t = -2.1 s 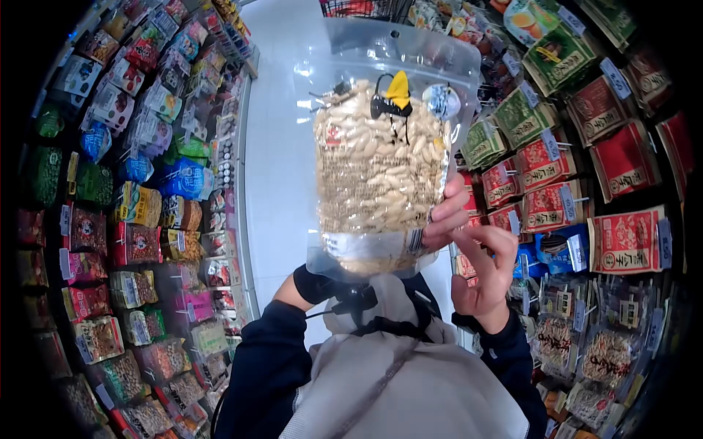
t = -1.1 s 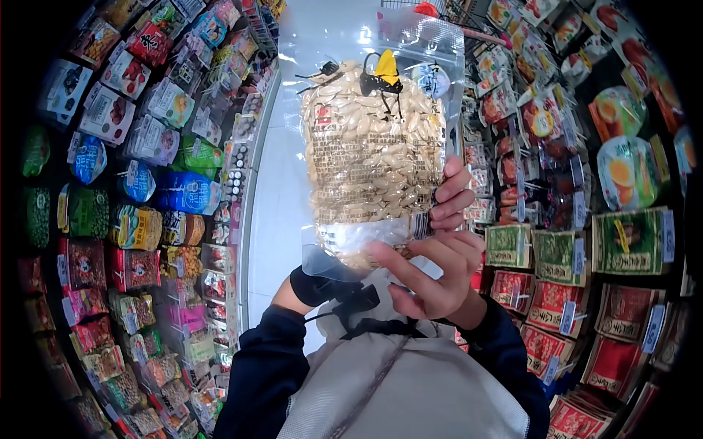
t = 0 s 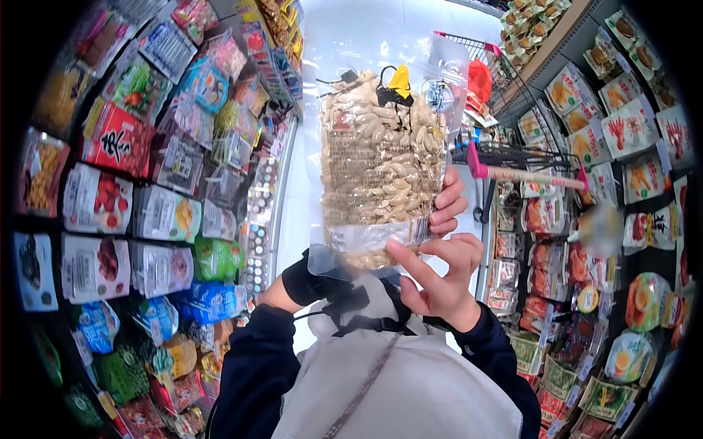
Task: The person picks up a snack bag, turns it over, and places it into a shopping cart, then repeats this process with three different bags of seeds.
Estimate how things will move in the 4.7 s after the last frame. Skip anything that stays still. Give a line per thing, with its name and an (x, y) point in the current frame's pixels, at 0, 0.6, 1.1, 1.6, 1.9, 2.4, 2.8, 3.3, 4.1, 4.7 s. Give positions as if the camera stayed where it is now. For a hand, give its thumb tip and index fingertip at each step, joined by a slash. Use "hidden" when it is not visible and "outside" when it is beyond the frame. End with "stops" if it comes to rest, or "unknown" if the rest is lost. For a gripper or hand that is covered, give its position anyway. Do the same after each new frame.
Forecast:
clear seed bag with yellow and black graphic: (381, 154) (409, 22) outside outside outside (476, 0) (484, 28) (486, 40) (480, 82) (488, 80)
left hand: (431, 159)/(439, 189) (430, 28)/(440, 36) outside outside outside (485, 8)/(485, 9) (476, 22)/(483, 33) (478, 35)/(479, 34) (478, 86)/(482, 89) (489, 85)/(493, 85)
right hand: (407, 276)/(393, 249) (421, 77)/(409, 43) (374, 6)/outside outside outside (458, 10)/outside (493, 43)/(501, 38) (499, 67)/(506, 65) (488, 72)/(493, 73) (484, 82)/(491, 83)

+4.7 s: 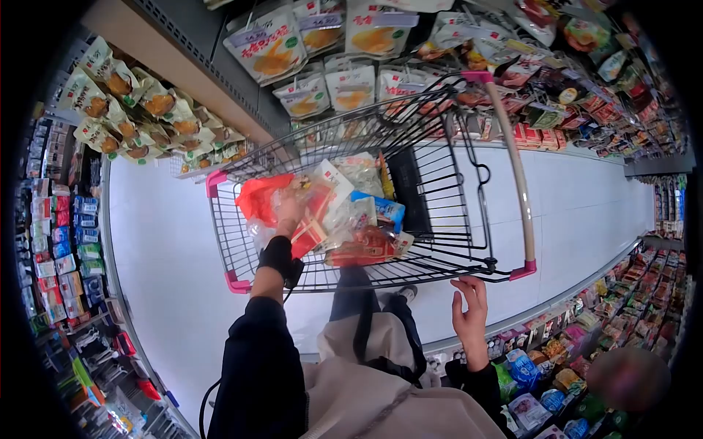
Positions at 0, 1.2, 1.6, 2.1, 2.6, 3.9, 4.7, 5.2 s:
left hand: (304, 199)/(296, 188) (612, 283)/(619, 265) (631, 224)/(633, 209) (642, 202)/(642, 190) (653, 209)/(654, 201) (654, 157)/(653, 152) (646, 135)/(645, 130) (646, 141)/(645, 137)
right hand: (459, 294)/(457, 283) (581, 347)/(584, 343) (623, 304)/(623, 299) (632, 265)/(632, 261) (645, 246)/(644, 243) (655, 183)/(655, 180) (654, 159)/(654, 153) (644, 147)/(644, 142)

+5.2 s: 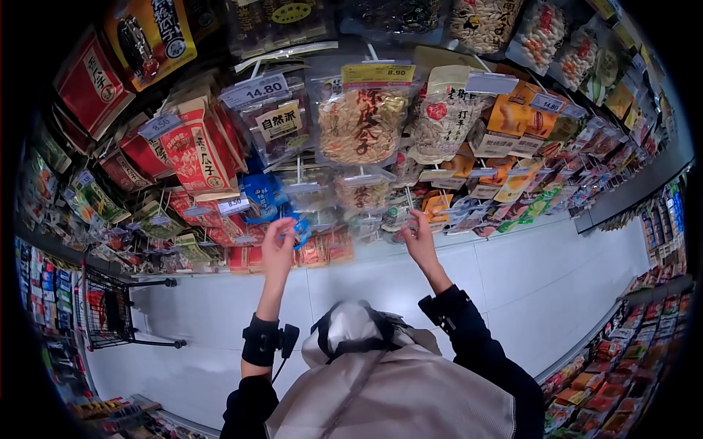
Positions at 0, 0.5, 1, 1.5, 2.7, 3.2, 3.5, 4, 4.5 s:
clear sunflower seed bag with orange flower and black calligraphy: (364, 192) (363, 194) (367, 204) (357, 243) (246, 329) (233, 333) (231, 335) (219, 323) (195, 293)
left hand: (292, 231)/(289, 220) (308, 252)/(305, 241) (312, 259)/(309, 248) (301, 273)/(299, 263) (208, 374)/(210, 357) (197, 388)/(196, 370) (196, 389)/(193, 370) (213, 387)/(184, 375) (194, 368)/(174, 360)
right hand: (402, 228)/(410, 211) (386, 186)/(392, 176) (390, 187)/(389, 188) (389, 221)/(384, 226) (277, 331)/(270, 312) (256, 384)/(254, 349) (254, 392)/(250, 354) (219, 381)/(216, 355) outside/(170, 409)

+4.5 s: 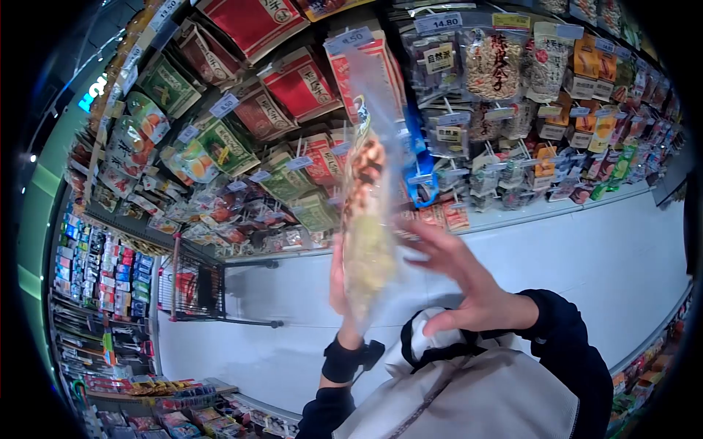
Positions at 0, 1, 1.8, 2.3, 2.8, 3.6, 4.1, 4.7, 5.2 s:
clear sunflower seed bag with orange flower and black calligraphy: (368, 198) (348, 181) (375, 195) (376, 197) (356, 184) (344, 194) (344, 197) (350, 198) (366, 232)
left hand: (364, 274)/(345, 259) (363, 290)/(350, 249) (370, 280)/(366, 249) (373, 284)/(369, 251) (393, 266)/(380, 246) (387, 275)/(383, 266) (390, 277)/(380, 264) (372, 298)/(347, 263) (387, 337)/(364, 296)
right hand: (422, 308)/(420, 227) (420, 255)/(441, 190) (440, 224)/(443, 180) (442, 229)/(447, 182) (416, 288)/(399, 267) (389, 318)/(362, 303) (395, 316)/(368, 298) (432, 249)/(445, 200) (453, 263)/(440, 243)

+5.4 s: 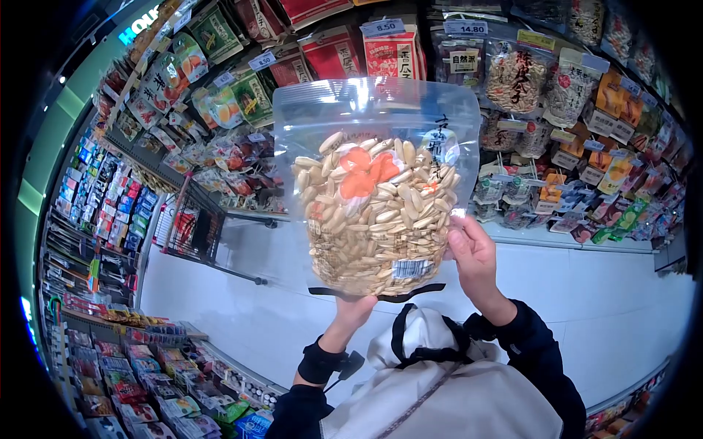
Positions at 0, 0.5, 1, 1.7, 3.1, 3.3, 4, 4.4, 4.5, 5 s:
clear sunflower seed bag with orange flower and black calligraphy: (376, 192) (457, 255) (435, 328) (261, 375) (168, 279) (161, 274) (137, 290) (131, 290) (131, 290) (125, 273)
right hand: (452, 234)/(443, 216) (526, 273)/(511, 269) (510, 321)/(492, 319) (311, 365)/(303, 362) (179, 258)/(181, 262) (170, 251)/(171, 255) (143, 275)/(143, 276) (135, 276)/(136, 277) (134, 271)/(136, 273) (132, 234)/(134, 235)

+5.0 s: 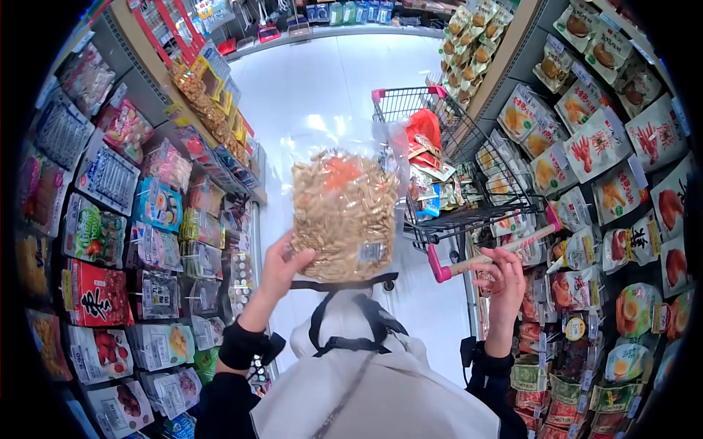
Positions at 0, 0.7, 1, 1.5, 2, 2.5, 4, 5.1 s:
clear sunflower seed bag with orange flower and black calligraphy: (345, 206) (367, 129) (391, 103) (425, 128) (455, 186) (468, 202) hidden hidden
left hand: (312, 251)/(312, 229) (346, 148)/(345, 139) (373, 108)/(372, 104) (418, 128)/(418, 129) (446, 188)/(450, 183) (460, 212)/(464, 205) (480, 141)/(483, 138) (488, 420)/(498, 421)
right hand: (510, 263)/(497, 251) (515, 235)/(505, 230) (506, 209)/(496, 207) (478, 166)/(471, 164) (473, 189)/(466, 188) (465, 204)/(461, 201) (479, 269)/(482, 261) outside

